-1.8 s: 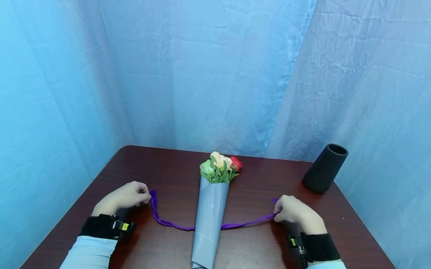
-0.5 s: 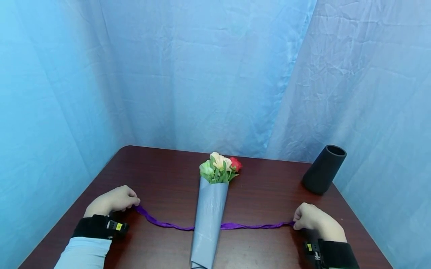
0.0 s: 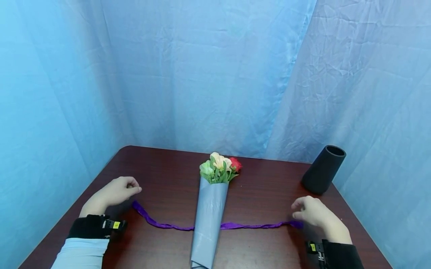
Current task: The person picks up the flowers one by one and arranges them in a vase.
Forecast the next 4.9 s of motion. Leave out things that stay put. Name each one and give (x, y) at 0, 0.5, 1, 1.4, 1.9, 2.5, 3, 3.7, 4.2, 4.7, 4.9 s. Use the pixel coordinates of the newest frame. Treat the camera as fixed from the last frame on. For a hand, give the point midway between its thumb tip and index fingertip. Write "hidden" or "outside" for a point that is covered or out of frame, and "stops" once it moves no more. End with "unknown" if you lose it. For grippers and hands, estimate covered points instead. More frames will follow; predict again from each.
left hand: (142, 190) (154, 173) (164, 167) (174, 169) (183, 172) (195, 179) (202, 185) (204, 190) (204, 190) unknown
right hand: (293, 212) (280, 185) (272, 178) (261, 179) (247, 183) (234, 191) (228, 198) (226, 204) stops

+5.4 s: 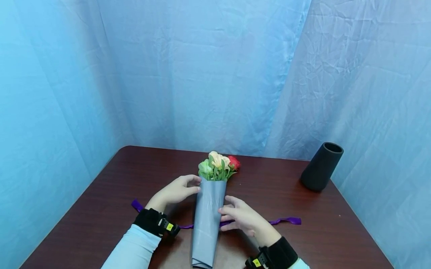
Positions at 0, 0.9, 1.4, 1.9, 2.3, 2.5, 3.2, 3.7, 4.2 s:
left hand: (203, 183) (201, 182) (197, 182) (193, 185) (187, 186) (185, 187) (182, 183) (188, 185) (198, 188)
right hand: (223, 203) (223, 203) (223, 203) (224, 204) (223, 203) (223, 203) (227, 198) (239, 182) (242, 179)

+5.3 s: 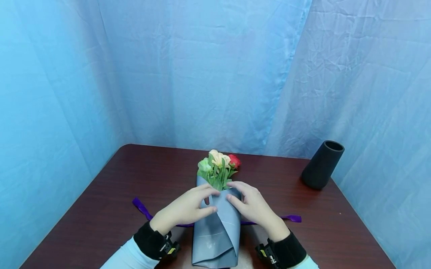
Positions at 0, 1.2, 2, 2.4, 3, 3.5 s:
blue-green wrapping paper: (216, 226) (223, 227) (229, 229) stops
left hand: (220, 201) (224, 207) (228, 215) (227, 216) (225, 209) (227, 195)
right hand: (227, 189) (256, 187) (269, 211) (275, 219) (272, 210) (265, 186)

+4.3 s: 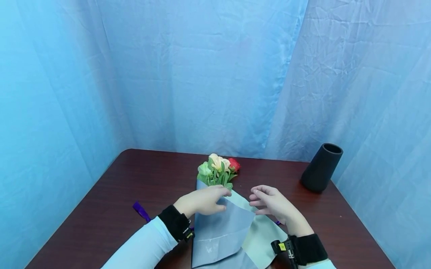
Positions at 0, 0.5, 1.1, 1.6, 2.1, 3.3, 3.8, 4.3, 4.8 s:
blue-green wrapping paper: (230, 231) (230, 231) (229, 231) (229, 231) (229, 231) (222, 235) (214, 233) (210, 232) (208, 232)
left hand: (230, 202) (232, 204) (239, 209) (239, 207) (235, 205) (204, 185) (185, 184) (171, 188) (162, 201)
right hand: (254, 190) (249, 197) (246, 203) (246, 203) (246, 199) (233, 199) (225, 202) (218, 206) (209, 214)

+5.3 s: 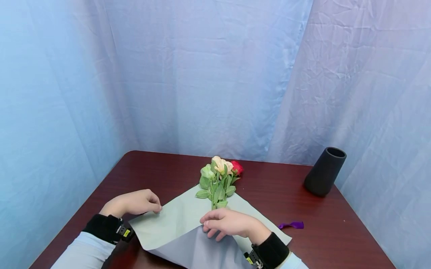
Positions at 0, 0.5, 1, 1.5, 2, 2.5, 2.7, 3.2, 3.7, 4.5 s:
left hand: (161, 211) (161, 213) (163, 205) (174, 192) (186, 197) (191, 211) (190, 215) (189, 223) (187, 228) (183, 237)
right hand: (205, 223) (204, 225) (208, 216) (217, 205) (230, 200) (232, 214) (231, 221) (231, 227) (231, 232) (234, 243)

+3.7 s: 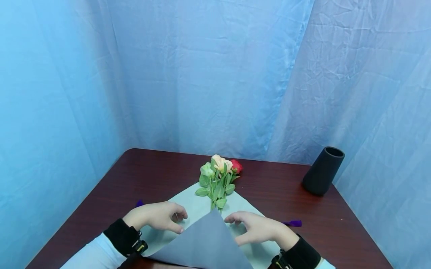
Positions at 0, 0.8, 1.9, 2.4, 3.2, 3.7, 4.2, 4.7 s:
purple ribbon: (294, 223) (294, 223) (294, 223) (294, 223) (292, 233) (290, 224) (292, 222) (293, 221)
bunch of roses: (218, 184) (218, 184) (218, 184) (218, 184) (218, 194) (219, 188) stops
left hand: (186, 225) (182, 234) (184, 241) (184, 241) (186, 239) (192, 229) (195, 222) (197, 218)
right hand: (230, 229) (233, 240) (233, 247) (234, 246) (235, 245) (236, 236) (238, 228) (238, 224)

